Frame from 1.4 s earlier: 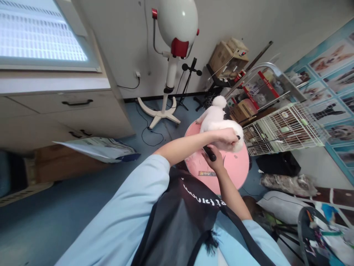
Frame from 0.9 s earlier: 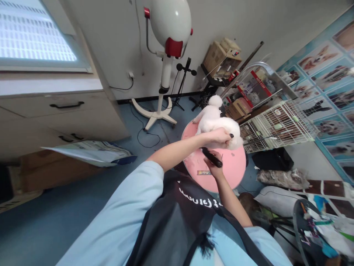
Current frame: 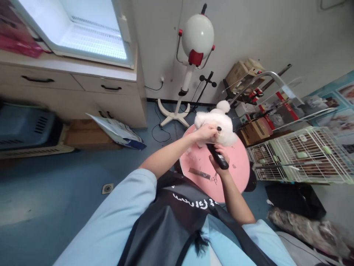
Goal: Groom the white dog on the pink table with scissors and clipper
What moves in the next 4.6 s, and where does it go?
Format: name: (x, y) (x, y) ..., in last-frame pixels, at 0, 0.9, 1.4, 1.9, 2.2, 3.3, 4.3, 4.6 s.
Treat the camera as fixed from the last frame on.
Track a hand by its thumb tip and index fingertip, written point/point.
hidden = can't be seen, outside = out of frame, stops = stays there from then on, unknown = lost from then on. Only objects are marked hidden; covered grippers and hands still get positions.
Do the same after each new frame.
black electric clipper: (217, 156) (216, 147) (212, 149) (208, 150) (208, 148) (223, 147) (218, 146) (225, 146)
right hand: (209, 155)/(213, 150) (211, 149)/(212, 145) (208, 150)/(209, 145) (204, 152)/(205, 146) (204, 151)/(206, 147) (217, 148)/(218, 144) (214, 147)/(216, 143) (216, 146)/(219, 143)

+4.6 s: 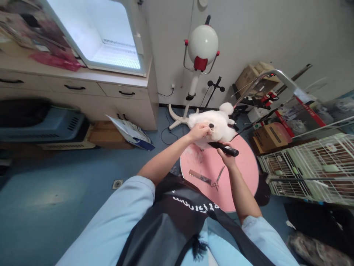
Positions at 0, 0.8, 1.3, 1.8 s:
black electric clipper: (226, 149) (214, 147) (201, 146) (201, 147)
white fluffy dog: (215, 125) (215, 122) (213, 119) (211, 118)
left hand: (208, 131)/(209, 134) (212, 130)/(213, 133) (215, 131)/(214, 134) (217, 134)/(215, 137)
right hand: (216, 148)/(219, 145) (206, 150)/(210, 144) (198, 146)/(202, 141) (194, 144)/(199, 141)

